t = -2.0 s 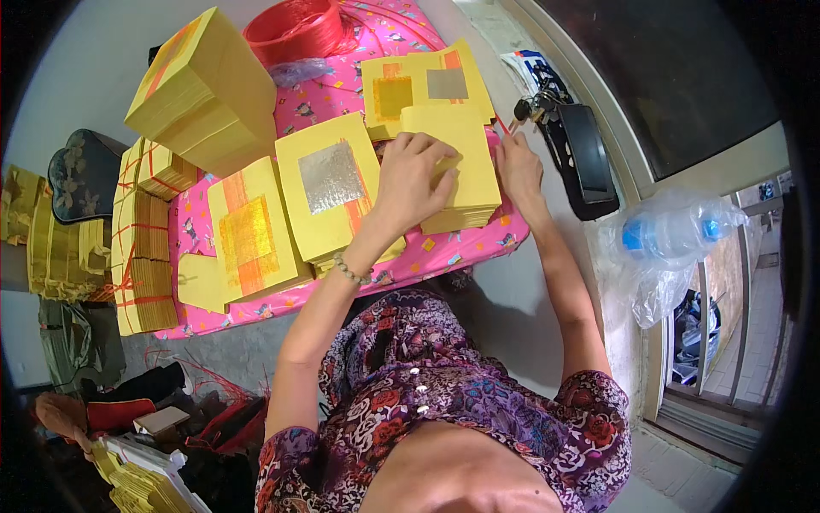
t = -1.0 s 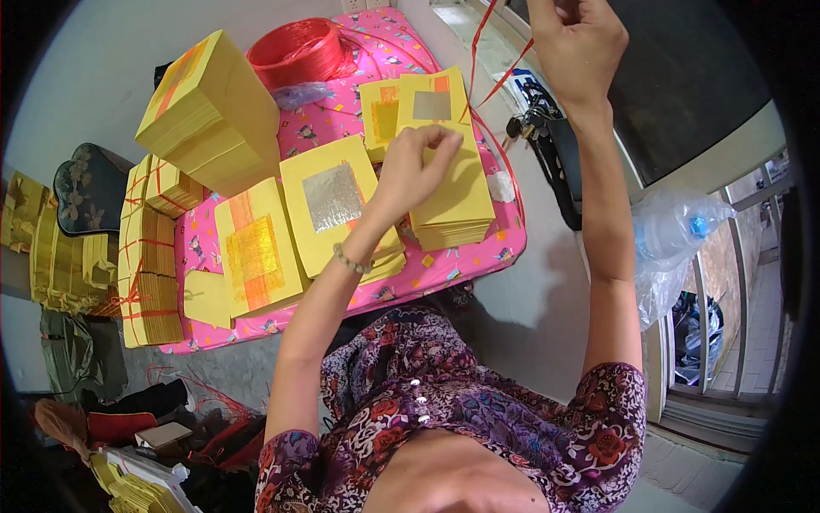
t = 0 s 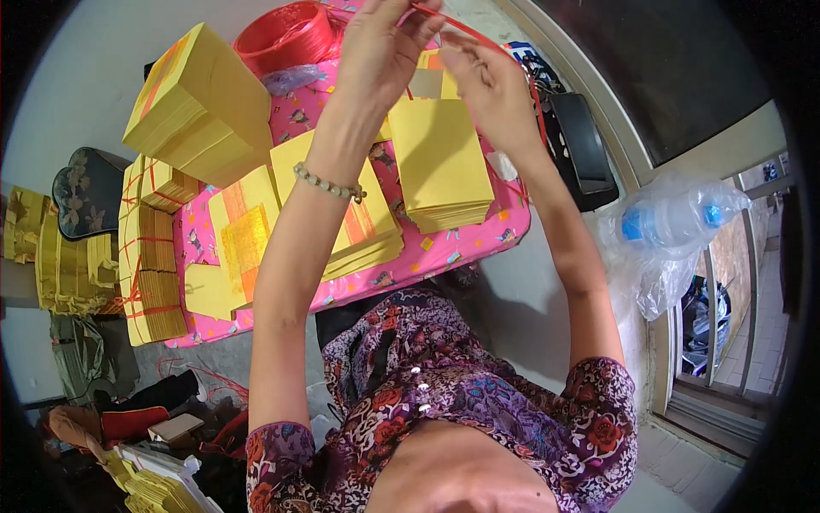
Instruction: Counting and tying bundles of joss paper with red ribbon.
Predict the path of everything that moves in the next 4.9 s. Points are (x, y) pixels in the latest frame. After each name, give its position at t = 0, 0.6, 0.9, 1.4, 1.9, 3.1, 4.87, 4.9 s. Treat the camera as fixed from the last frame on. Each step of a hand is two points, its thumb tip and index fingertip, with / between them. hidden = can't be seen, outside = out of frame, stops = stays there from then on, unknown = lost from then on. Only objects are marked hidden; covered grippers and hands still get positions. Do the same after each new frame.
length of red ribbon: (477, 33) (438, 127) (438, 146) (440, 145) (439, 145) (446, 153) (453, 170) (452, 171)
left hand: outside (346, 123)/(362, 114) (384, 153)/(383, 159) (403, 160)/(414, 156) (407, 161)/(429, 157) (421, 167)/(434, 166) (416, 156)/(433, 156) (415, 155)/(432, 155)
right hand: (438, 68)/(446, 59) (514, 115)/(495, 115) (508, 140)/(492, 147) (482, 146)/(475, 160) (475, 151)/(465, 154) (485, 153)/(471, 156) (507, 144)/(486, 144) (506, 143)/(486, 143)

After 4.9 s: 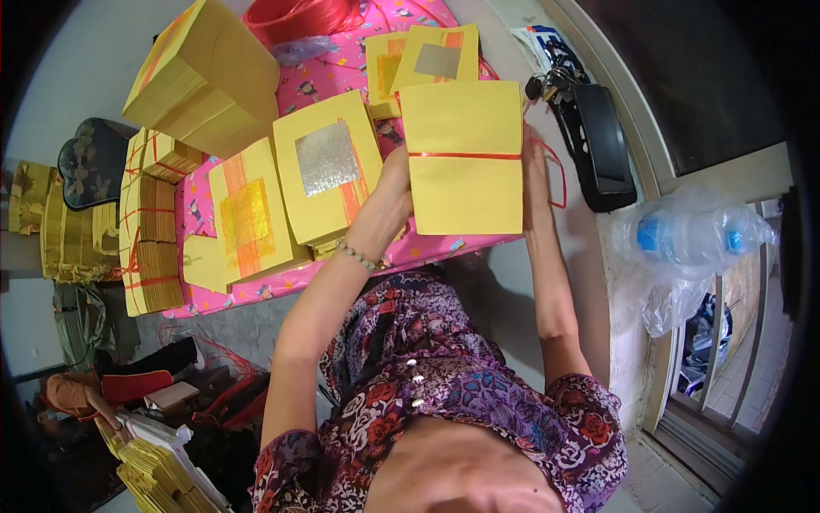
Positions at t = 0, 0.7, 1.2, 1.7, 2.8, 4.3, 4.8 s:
thick stack of yellow joss paper: (465, 156) (361, 99) (283, 44) (282, 105) (306, 155) (313, 164) (314, 131)
length of red ribbon: (465, 155) (378, 156) outside (366, 17) (363, 57) (288, 56) (272, 45)
left hand: (427, 136)/(444, 137) (295, 90)/(311, 72) (203, 28)/(226, 7) (219, 92)/(233, 76) (227, 161)/(253, 153) (292, 68)/(308, 81) (278, 49)/(293, 63)
right hand: (525, 132)/(503, 130) (435, 12)/(420, 22) outside (312, 24)/(305, 33) (341, 100)/(335, 103) (341, 233)/(400, 137) (329, 197)/(396, 93)

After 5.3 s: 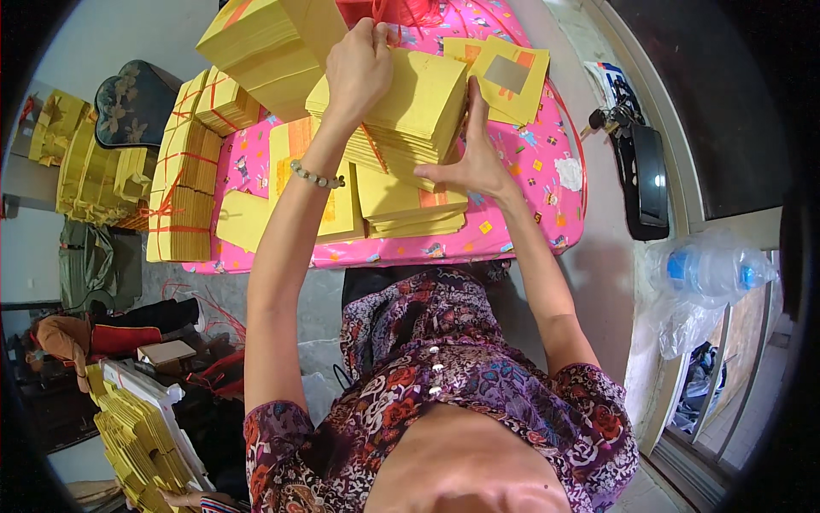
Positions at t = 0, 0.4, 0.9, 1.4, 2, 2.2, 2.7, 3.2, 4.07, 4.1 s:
length of red ribbon: (375, 147) (375, 150) (376, 151) (379, 150) (383, 149) (382, 149) (380, 142) (382, 141) (407, 35) (410, 40)
left hand: (383, 25)/(380, 42) (383, 27)/(384, 45) (385, 27)/(388, 44) (389, 26)/(392, 43) (395, 23)/(403, 40) (393, 24)/(401, 40) (395, 27)/(401, 42) (401, 30)/(410, 49) (398, 36)/(400, 50) (395, 38)/(398, 50)
right hand: (416, 171)/(478, 81) (416, 166)/(477, 82) (416, 169)/(478, 84) (424, 160)/(500, 51) (419, 140)/(450, 51) (423, 145)/(448, 32) (406, 132)/(425, 53) (410, 133)/(430, 57) (418, 23)/(432, 33) (426, 26)/(440, 36)

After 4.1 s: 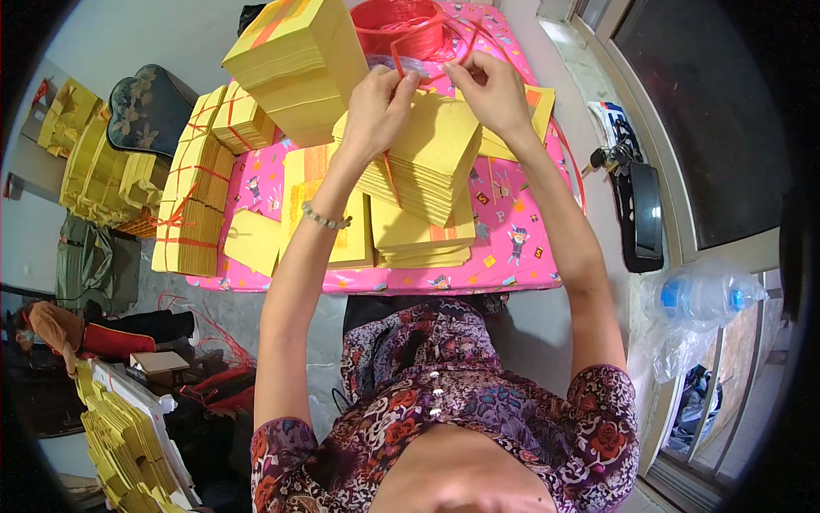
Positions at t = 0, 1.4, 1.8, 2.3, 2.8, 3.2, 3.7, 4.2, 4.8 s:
thick stack of yellow joss paper: (418, 147) (416, 156) (414, 155) (402, 152) (402, 150) (392, 174) (389, 176) (413, 146) (416, 154)
length of red ribbon: (429, 78) (415, 127) (410, 125) (403, 127) (396, 131) (389, 170) (385, 175) (417, 144) (417, 149)
left hand: (416, 76)/(416, 87) (383, 131)/(394, 127) (372, 117)/(385, 119) (342, 113)/(348, 118) (344, 112)/(357, 115) (324, 157)/(335, 149) (325, 159)/(336, 151) (319, 133)/(331, 125) (360, 109)/(371, 105)
right hand: (445, 66)/(456, 76) (504, 153)/(498, 158) (475, 195)/(470, 200) (464, 190)/(464, 198) (469, 177)/(474, 181) (469, 177)/(475, 176) (471, 171)/(471, 171) (486, 124)/(487, 120) (480, 129)/(477, 126)

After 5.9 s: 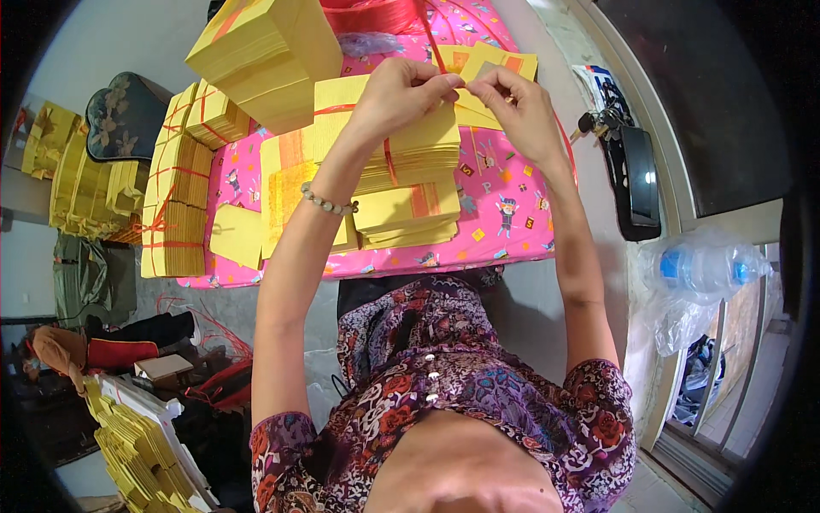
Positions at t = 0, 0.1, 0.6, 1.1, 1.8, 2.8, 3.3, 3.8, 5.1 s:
length of red ribbon: (388, 151) (387, 151) (445, 96) (415, 116) (448, 99) (439, 105) (440, 86) (439, 78) (438, 109)
left hand: (456, 80)/(451, 92) (455, 87)/(450, 94) (433, 85)/(448, 77) (435, 87)/(441, 81) (446, 87)/(441, 88) (431, 79)/(423, 87) (448, 78)/(438, 84) (450, 80)/(441, 87) (439, 93)/(447, 89)
right hand: (475, 88)/(476, 93) (472, 101)/(474, 106) (449, 80)/(436, 92) (460, 75)/(478, 77) (463, 106)/(468, 113) (462, 109)/(465, 118) (454, 84)/(465, 76) (444, 67)/(458, 65) (440, 104)/(435, 94)

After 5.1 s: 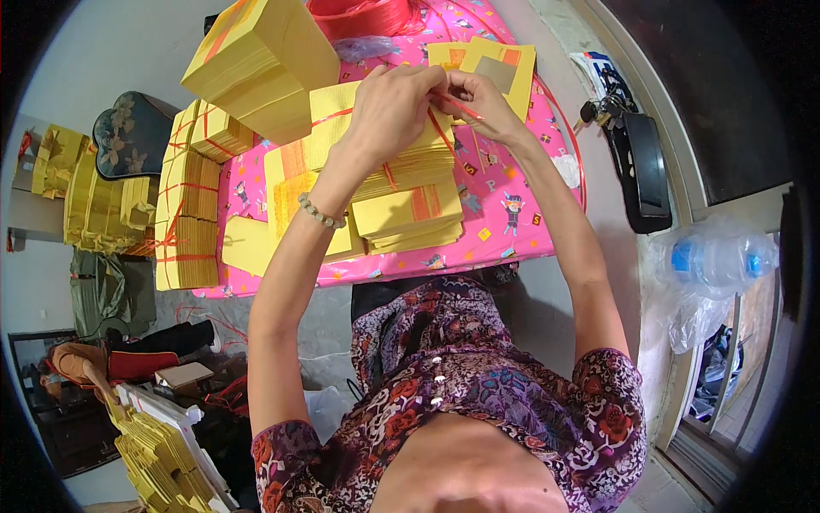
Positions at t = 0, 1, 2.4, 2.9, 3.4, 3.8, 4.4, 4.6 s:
length of red ribbon: (434, 109) (416, 118) (382, 105) stops
left hand: (429, 94)/(436, 90) (428, 87)/(433, 78) (307, 105)/(299, 90) (293, 125)/(325, 116) (287, 149)/(329, 124) (289, 147)/(329, 121) (292, 169)/(314, 136) (274, 164)/(316, 136)
right hand: (433, 105)/(427, 96) (437, 89)/(427, 89) (461, 104)/(441, 97) (453, 92)/(418, 95) (452, 96)/(427, 92) (439, 124)/(435, 95) (426, 163)/(437, 118) (431, 168)/(437, 114)

